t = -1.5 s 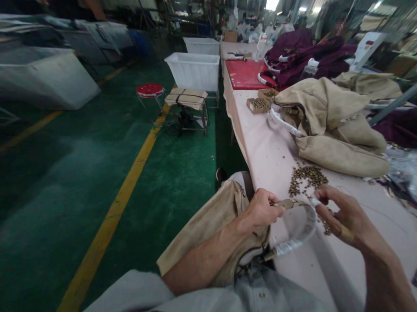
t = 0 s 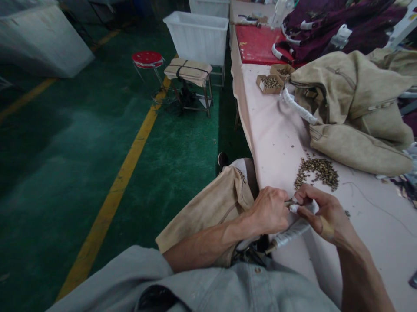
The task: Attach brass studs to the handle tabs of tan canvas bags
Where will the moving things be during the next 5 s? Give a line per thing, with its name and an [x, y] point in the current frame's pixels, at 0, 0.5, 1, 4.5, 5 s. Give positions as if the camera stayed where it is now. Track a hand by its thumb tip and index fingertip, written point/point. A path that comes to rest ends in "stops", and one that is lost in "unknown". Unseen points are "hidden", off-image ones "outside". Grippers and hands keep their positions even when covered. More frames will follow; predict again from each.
left hand: [287, 212]/[287, 213] [287, 214]/[290, 195] [291, 212]/[289, 195] unknown
right hand: [298, 207]/[302, 206] [299, 212]/[298, 204] [299, 208]/[296, 196] unknown

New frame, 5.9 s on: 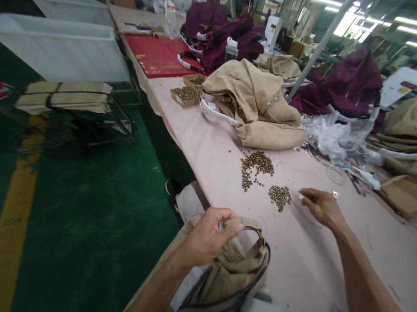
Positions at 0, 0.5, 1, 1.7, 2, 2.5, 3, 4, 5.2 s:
tan canvas bag with white-wrapped handle: [225, 269] [210, 259] [197, 291] [196, 298] [194, 305] [190, 308] outside outside outside
left hand: [243, 226]/[237, 232] [239, 217]/[236, 224] [231, 235]/[230, 234] [232, 239]/[231, 241] [231, 245]/[229, 244] [233, 247]/[231, 244] [231, 250]/[231, 247] [233, 250]/[236, 244] [238, 252]/[235, 258]
right hand: [301, 197]/[299, 192] [268, 189]/[264, 186] [260, 194]/[262, 195] [262, 194]/[261, 192] [263, 200]/[259, 197] [251, 247]/[241, 245] [244, 248]/[238, 250] [235, 249]/[246, 244] [247, 248]/[241, 247]

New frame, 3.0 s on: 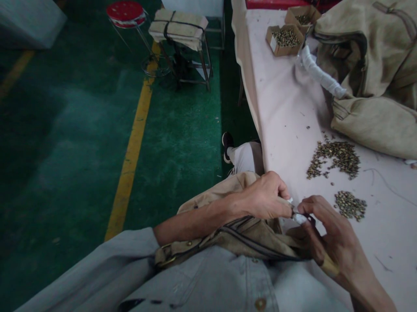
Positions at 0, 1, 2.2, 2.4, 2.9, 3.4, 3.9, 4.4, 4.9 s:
tan canvas bag with white-wrapped handle: [238, 230] [237, 229] [238, 234] [254, 227] [250, 218] [228, 212] [224, 210] [223, 210] [224, 214]
left hand: [291, 214]/[288, 211] [289, 215]/[290, 211] [316, 223]/[298, 224] [309, 214]/[300, 216] [305, 203]/[303, 206] [309, 218]/[310, 215] [309, 221]/[311, 223] [310, 225]/[310, 228] [306, 235]/[311, 240]
right hand: [305, 221]/[299, 219] [292, 215]/[300, 217] [305, 223]/[310, 219] [324, 232]/[331, 220] [346, 219]/[343, 216] [347, 226]/[347, 226] [325, 224]/[323, 221] [329, 227]/[328, 230] [329, 234]/[321, 217]

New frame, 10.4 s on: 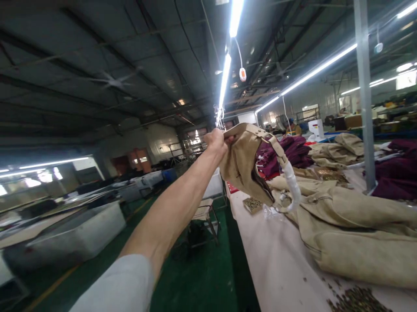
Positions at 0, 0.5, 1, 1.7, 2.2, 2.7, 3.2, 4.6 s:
tan canvas bag with white-wrapped handle: [246, 163] [232, 189] [195, 257] outside hidden hidden outside outside

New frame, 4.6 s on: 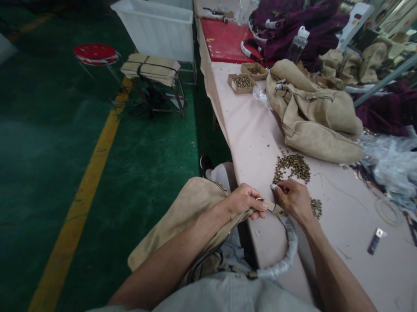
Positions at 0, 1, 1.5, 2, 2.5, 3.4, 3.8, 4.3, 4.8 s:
left hand: [271, 210]/[266, 210] [270, 212]/[265, 213] [267, 213]/[263, 216] [263, 211]/[265, 209] [265, 212]/[267, 208] [265, 214]/[268, 208] [265, 213]/[269, 210] [265, 212]/[270, 211] [270, 219]/[275, 214]
right hand: [277, 188]/[277, 189] [277, 198]/[274, 197] [275, 196]/[277, 202] [281, 216]/[277, 212] [278, 216]/[273, 211] [276, 215]/[274, 215] [278, 215]/[280, 212] [278, 215]/[278, 209] [288, 222]/[287, 213]

